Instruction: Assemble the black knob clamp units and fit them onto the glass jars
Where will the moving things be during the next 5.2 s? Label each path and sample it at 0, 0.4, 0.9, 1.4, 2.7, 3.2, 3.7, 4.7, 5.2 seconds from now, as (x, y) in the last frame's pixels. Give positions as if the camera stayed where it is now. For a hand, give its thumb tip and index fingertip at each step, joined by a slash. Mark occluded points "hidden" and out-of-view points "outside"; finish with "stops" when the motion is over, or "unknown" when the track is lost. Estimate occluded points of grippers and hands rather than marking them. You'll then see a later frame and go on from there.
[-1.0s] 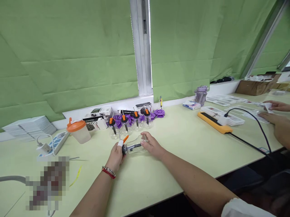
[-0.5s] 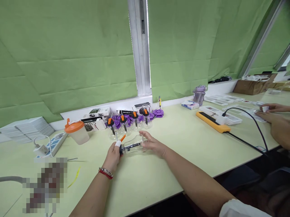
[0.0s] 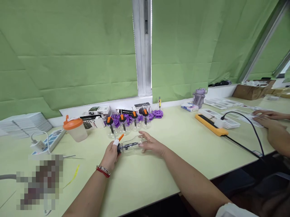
right hand: (140, 143)/(139, 134) (143, 135)/(138, 141) (140, 141)/(140, 146) (140, 142)/(138, 138) (141, 140)/(138, 139) (141, 138)/(138, 143) (140, 139)/(137, 142) stops

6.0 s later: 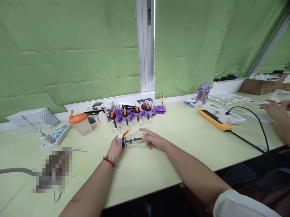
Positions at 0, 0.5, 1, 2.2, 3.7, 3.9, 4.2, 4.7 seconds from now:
clear glass jar: (137, 139) (138, 139) (138, 139) (102, 133) hidden (103, 131) (105, 139) (126, 158)
black clamp unit with orange lever: (124, 142) (126, 142) (125, 141) (99, 124) hidden (99, 122) (100, 129) (125, 140)
left hand: (122, 133)/(126, 137) (123, 134)/(126, 137) (124, 134)/(126, 138) (105, 132)/(100, 130) unknown
right hand: (142, 137)/(140, 130) (143, 132)/(141, 135) (144, 130)/(141, 134) (145, 131)/(145, 126) (148, 124)/(153, 116) (150, 125)/(157, 118) (152, 131)/(157, 125) (147, 122)/(140, 131)

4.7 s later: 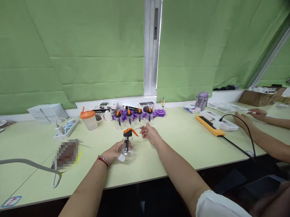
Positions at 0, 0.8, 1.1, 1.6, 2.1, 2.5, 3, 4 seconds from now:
clear glass jar: (127, 149) (122, 152) (122, 153) (121, 153) (120, 152) (120, 152) (120, 147) (131, 137)
black clamp unit with orange lever: (128, 134) (124, 137) (123, 138) (123, 137) (121, 137) (122, 137) (115, 135) hidden
thin metal spout tube: (138, 128) (135, 134) (135, 135) (134, 134) (133, 134) (133, 134) (123, 128) hidden
left hand: (125, 159)/(131, 147) (124, 138)/(125, 135) (124, 138)/(124, 136) (124, 137)/(124, 136) (122, 136)/(123, 137) (123, 137)/(123, 136) (116, 135)/(116, 134) unknown
right hand: (147, 121)/(141, 128) (139, 129)/(139, 134) (138, 131)/(141, 133) (138, 132)/(140, 135) (137, 132)/(139, 133) (137, 133)/(138, 133) (138, 138)/(135, 137) (136, 130)/(135, 136)

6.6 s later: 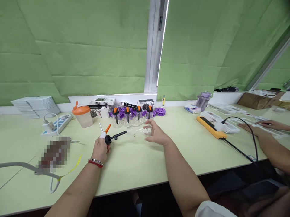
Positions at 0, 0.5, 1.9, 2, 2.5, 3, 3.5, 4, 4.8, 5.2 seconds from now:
clear glass jar: (140, 129) (165, 123) (167, 122) stops
black clamp unit with orange lever: (109, 139) (112, 139) (122, 139) stops
left hand: (107, 134)/(107, 140) (110, 136)/(110, 139) (124, 139)/(121, 135) (125, 139)/(122, 136) (127, 141)/(128, 140) stops
right hand: (145, 139)/(145, 123) (162, 128)/(170, 123) (134, 140)/(132, 141) (134, 141)/(133, 141) (134, 142)/(131, 139) stops

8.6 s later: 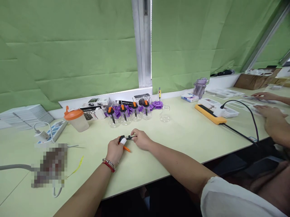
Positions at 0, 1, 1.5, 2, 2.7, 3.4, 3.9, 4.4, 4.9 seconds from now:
right hand: (133, 139)/(131, 136) (134, 139)/(131, 136) (134, 138)/(131, 136) (134, 138)/(132, 137) (133, 138)/(131, 137) (132, 135)/(131, 138) stops

